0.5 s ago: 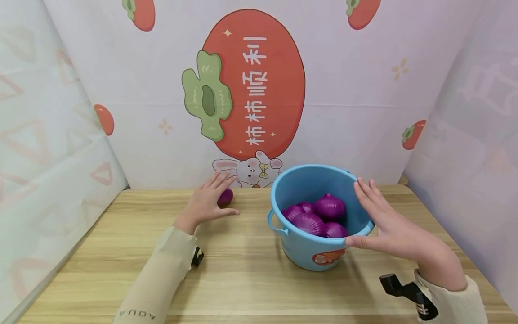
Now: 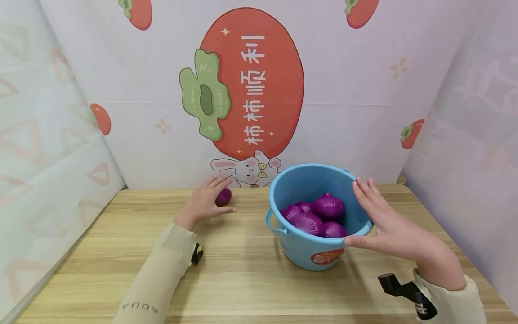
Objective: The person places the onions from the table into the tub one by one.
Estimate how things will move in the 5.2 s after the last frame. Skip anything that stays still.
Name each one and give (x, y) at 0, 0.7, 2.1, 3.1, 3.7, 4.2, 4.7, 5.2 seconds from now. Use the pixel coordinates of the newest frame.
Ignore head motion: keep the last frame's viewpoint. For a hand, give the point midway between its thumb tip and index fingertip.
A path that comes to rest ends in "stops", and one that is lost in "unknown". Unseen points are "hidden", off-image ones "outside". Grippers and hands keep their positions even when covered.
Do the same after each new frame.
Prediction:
purple onion: (223, 196) (223, 196) (224, 202) (224, 196) (227, 193) (235, 188) (248, 186) (258, 185)
left hand: (234, 195) (231, 200) (229, 204) (230, 199) (235, 196) (243, 192) (257, 190) (268, 190)

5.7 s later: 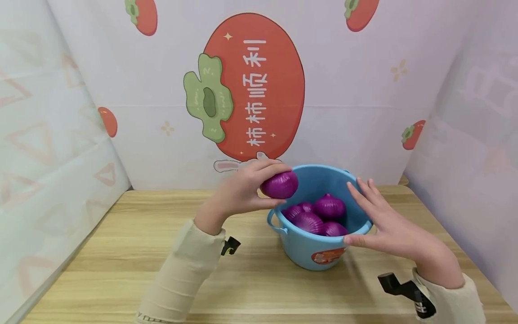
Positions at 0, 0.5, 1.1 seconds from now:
purple onion: (279, 184) (295, 189) (306, 193)
left hand: (289, 189) (303, 193) (303, 191)

